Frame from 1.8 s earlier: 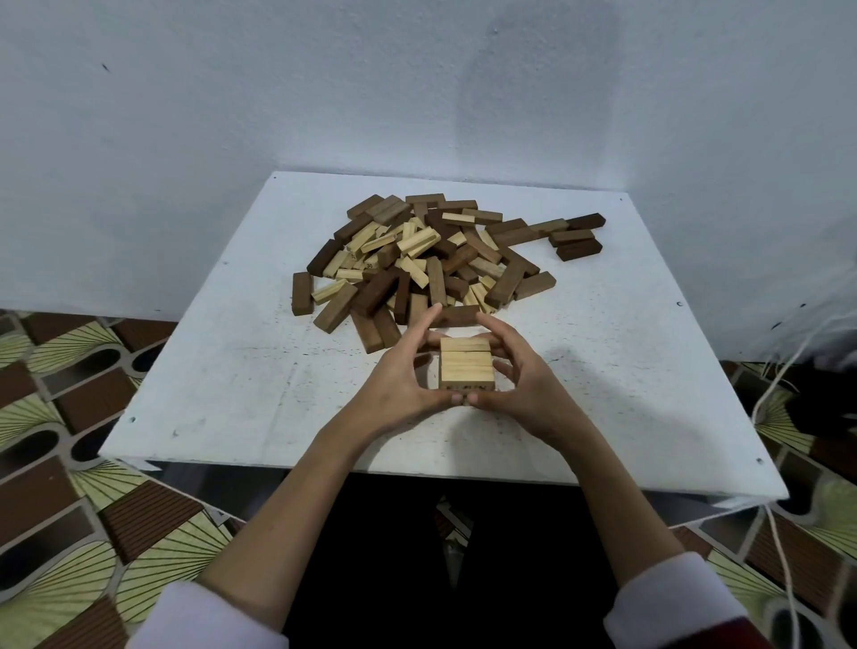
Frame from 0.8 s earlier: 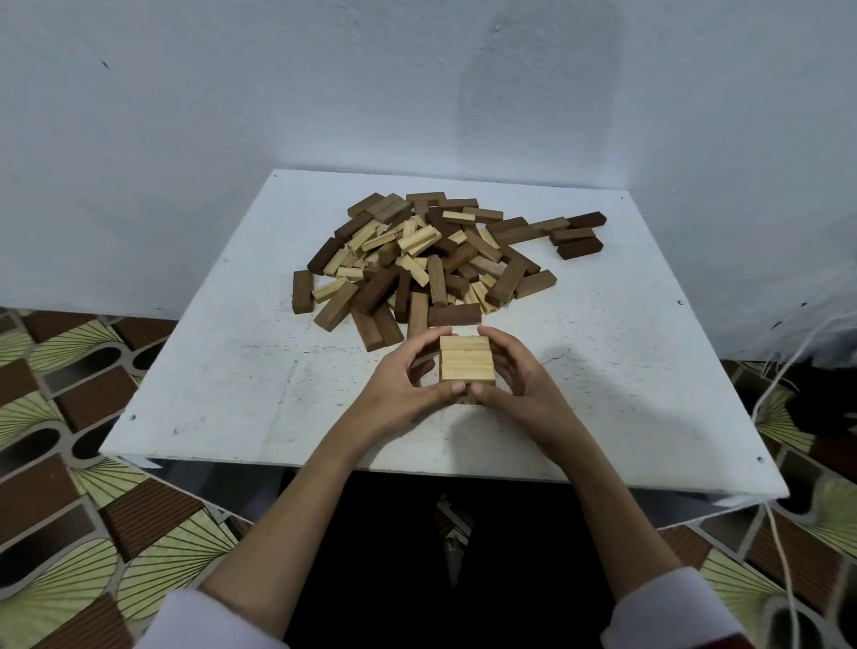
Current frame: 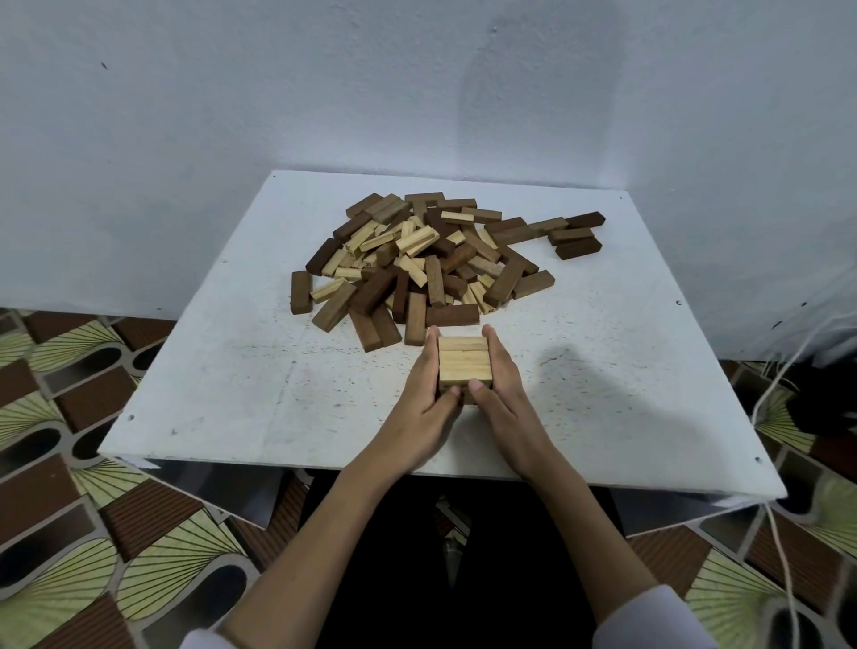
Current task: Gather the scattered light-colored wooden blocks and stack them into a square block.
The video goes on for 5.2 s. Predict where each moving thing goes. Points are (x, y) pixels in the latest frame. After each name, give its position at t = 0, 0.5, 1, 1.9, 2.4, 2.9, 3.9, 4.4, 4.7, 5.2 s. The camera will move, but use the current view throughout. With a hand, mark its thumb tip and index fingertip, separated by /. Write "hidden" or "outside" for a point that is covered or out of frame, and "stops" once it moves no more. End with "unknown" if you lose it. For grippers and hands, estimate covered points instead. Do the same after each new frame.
set of three light wooden blocks: hidden hidden hidden hidden (474, 239) (366, 363) (351, 381) (351, 386) (350, 385) (392, 353)
left hand: (461, 382)/(436, 324) (455, 380)/(433, 324) (401, 363)/(404, 311) (326, 281)/(332, 280) (331, 293)/(338, 264) (333, 355)/(329, 327) (355, 405)/(340, 319) (355, 409)/(350, 325) (354, 409)/(349, 326) (398, 381)/(389, 285)
right hand: (470, 377)/(487, 323) (473, 376)/(486, 322) (531, 326)/(518, 307) (471, 297)/(474, 294) (453, 257)/(473, 214) (354, 370)/(371, 334) (353, 404)/(355, 344) (354, 409)/(354, 343) (351, 406)/(349, 343) (393, 377)/(391, 298)

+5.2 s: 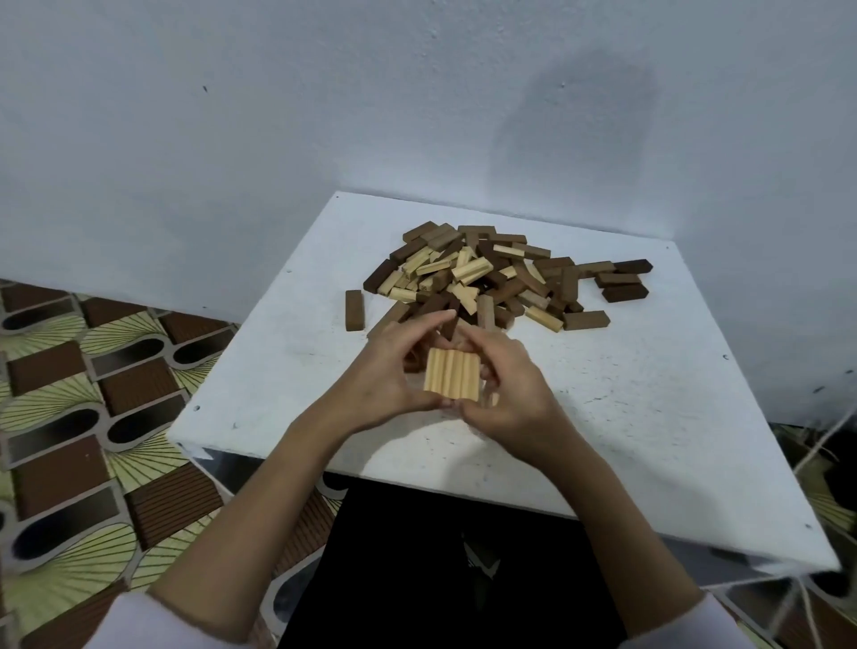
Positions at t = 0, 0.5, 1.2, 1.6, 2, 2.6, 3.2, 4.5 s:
set of three light wooden blocks: (453, 375) (523, 381) stops
left hand: (454, 402)/(455, 310) (526, 405)/(521, 314) (522, 413)/(518, 323) (516, 356)/(502, 325) (509, 369)/(494, 342) (492, 383)/(490, 346) (515, 376)/(488, 343) (503, 377)/(489, 344)
right hand: (451, 398)/(455, 323) (514, 406)/(527, 326) (513, 410)/(528, 331) (546, 363)/(545, 330) (563, 385)/(539, 356) stops

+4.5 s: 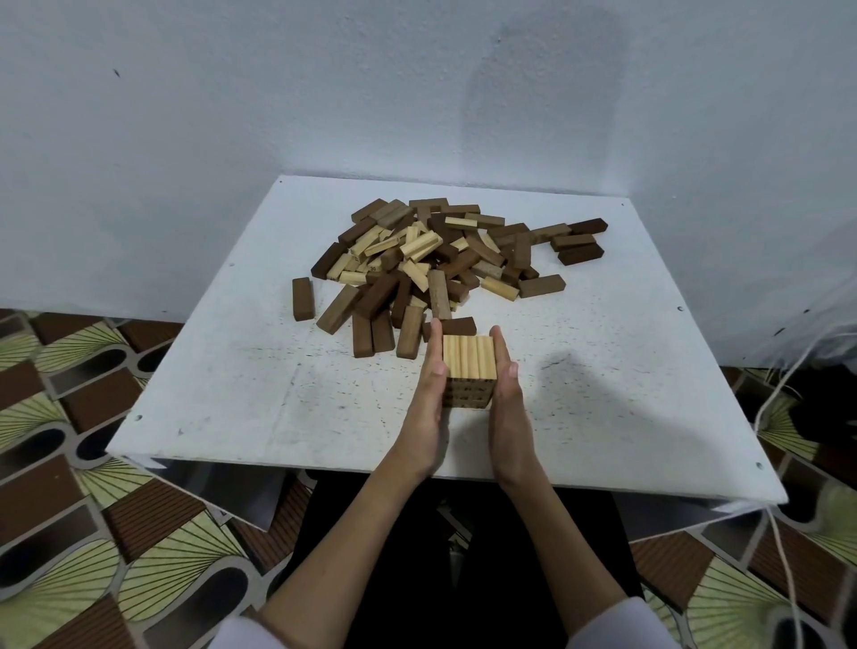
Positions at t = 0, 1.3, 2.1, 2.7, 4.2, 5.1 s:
set of three light wooden blocks: hidden hidden (383, 240) (341, 333) (360, 385) (361, 384)
left hand: (449, 352)/(438, 320) (410, 271)/(419, 258) (393, 241)/(386, 224) (346, 322)/(342, 303) (363, 408)/(367, 343) (367, 407)/(363, 337)
right hand: (507, 359)/(495, 326) (461, 251)/(462, 239) (411, 233)/(420, 236) (360, 311)/(364, 287) (398, 397)/(378, 349) (397, 397)/(390, 345)

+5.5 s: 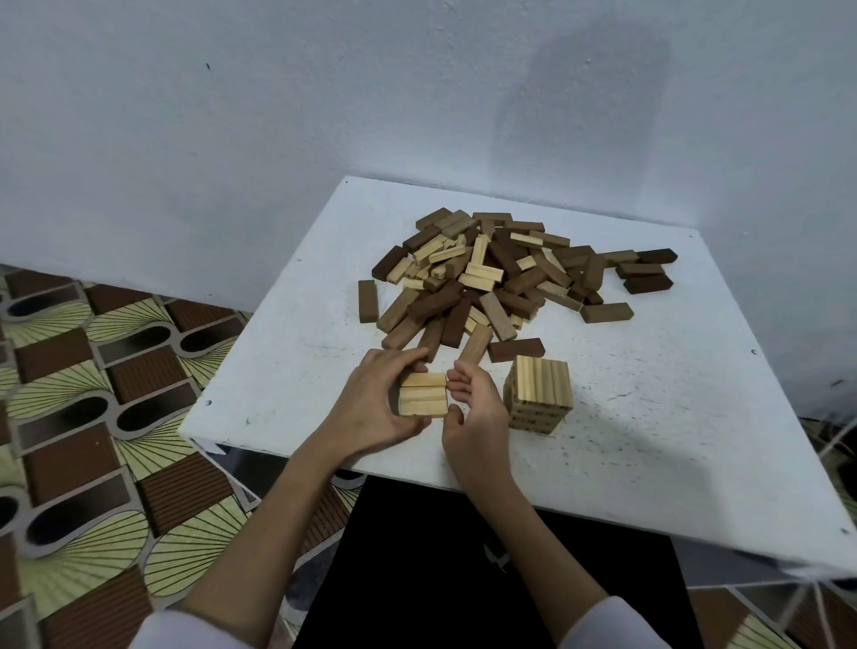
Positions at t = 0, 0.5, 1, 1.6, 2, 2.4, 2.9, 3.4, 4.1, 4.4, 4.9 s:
set of three light wooden blocks: (423, 395) (423, 395) (422, 394) (422, 394) (432, 365) (541, 363) (551, 377) stops
left hand: (433, 418)/(429, 347) (431, 417)/(428, 347) (433, 418)/(431, 349) (431, 418)/(426, 348) (442, 393)/(429, 306) (546, 391)/(542, 288) (561, 409)/(554, 310) (547, 408)/(556, 310) (495, 353)/(528, 338) (543, 373)/(513, 338) (555, 385)/(509, 336)
right hand: (458, 411)/(456, 360) (458, 409)/(456, 361) (458, 411)/(454, 363) (462, 400)/(453, 363) (452, 391)/(451, 333) (543, 396)/(554, 320) (546, 402)/(555, 332) (546, 408)/(554, 331) (623, 386)/(580, 349) (609, 394)/(573, 350) (605, 398)/(573, 349)

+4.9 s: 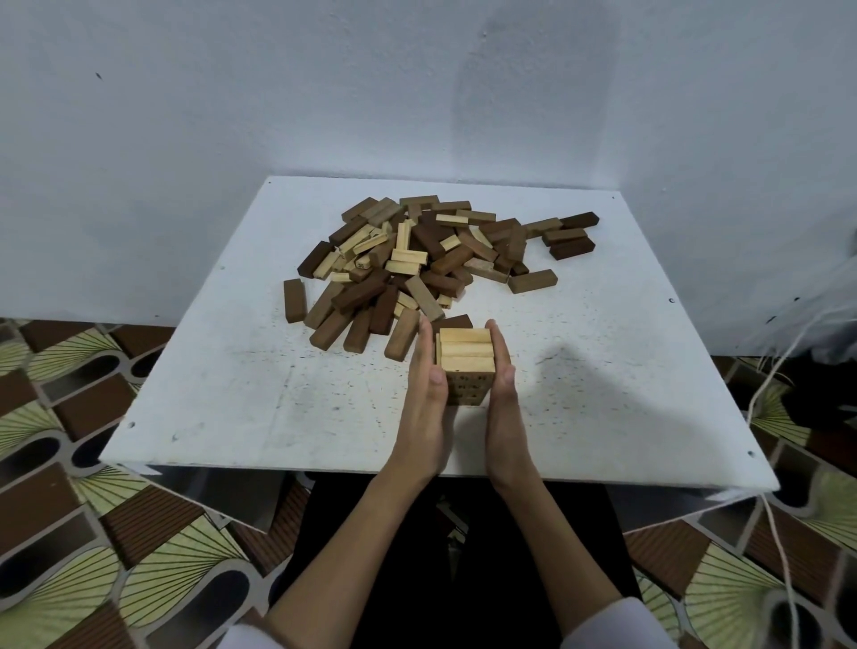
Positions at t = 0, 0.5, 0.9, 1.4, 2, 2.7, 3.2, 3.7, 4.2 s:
left hand: (459, 357)/(427, 316) (461, 369)/(431, 318) (447, 375)/(430, 322) (451, 385)/(431, 321) (453, 387)/(431, 327) (453, 379)/(431, 323) (452, 373)/(433, 323) (387, 348)/(393, 317) (392, 293)/(409, 287)
right hand: (502, 363)/(488, 320) (475, 368)/(487, 321) (477, 368)/(485, 320) (479, 372)/(489, 323) (473, 381)/(486, 325) (472, 374)/(488, 320) (477, 368)/(488, 320) (548, 332)/(531, 308) (436, 286)/(409, 295)

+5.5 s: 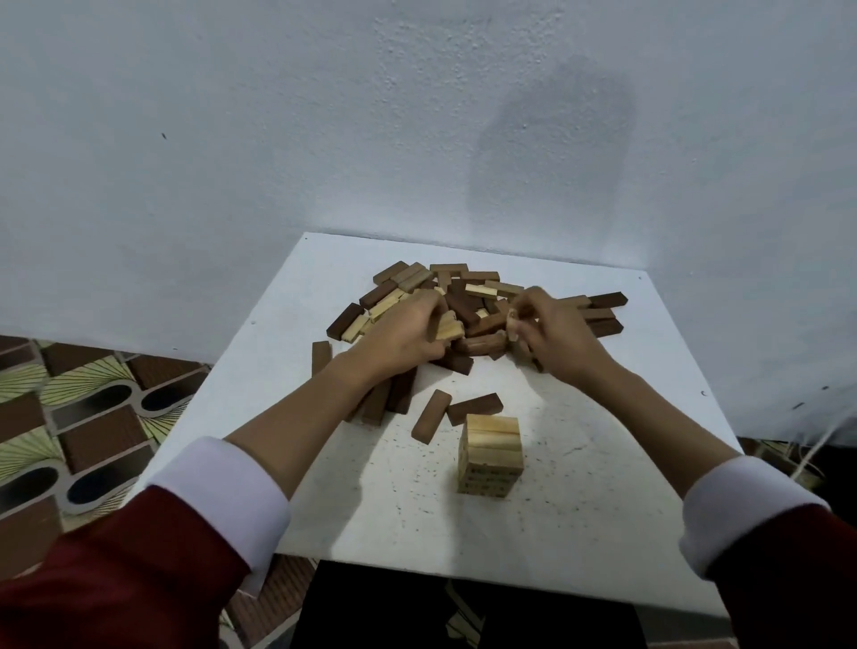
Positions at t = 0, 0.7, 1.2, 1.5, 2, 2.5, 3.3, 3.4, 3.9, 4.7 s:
set of three light wooden blocks: (449, 327) (364, 435) (373, 449) (367, 455) (366, 457) (365, 457) (368, 465) stops
left hand: (444, 341)/(445, 313) (374, 441)/(373, 407) (358, 433)/(358, 405) (371, 479)/(376, 415) (372, 482)/(368, 445) (372, 481)/(360, 457) (366, 492)/(365, 456) (369, 491)/(364, 456) (369, 497)/(370, 429) (370, 498)/(371, 426)
right hand: (510, 317)/(510, 312) (381, 415)/(375, 409) (396, 444)/(393, 420) (386, 463)/(384, 425) (378, 470)/(379, 429) (378, 467)/(379, 436) (388, 489)/(381, 426) (381, 491)/(376, 429) (379, 491)/(375, 424) (373, 495)/(374, 427)

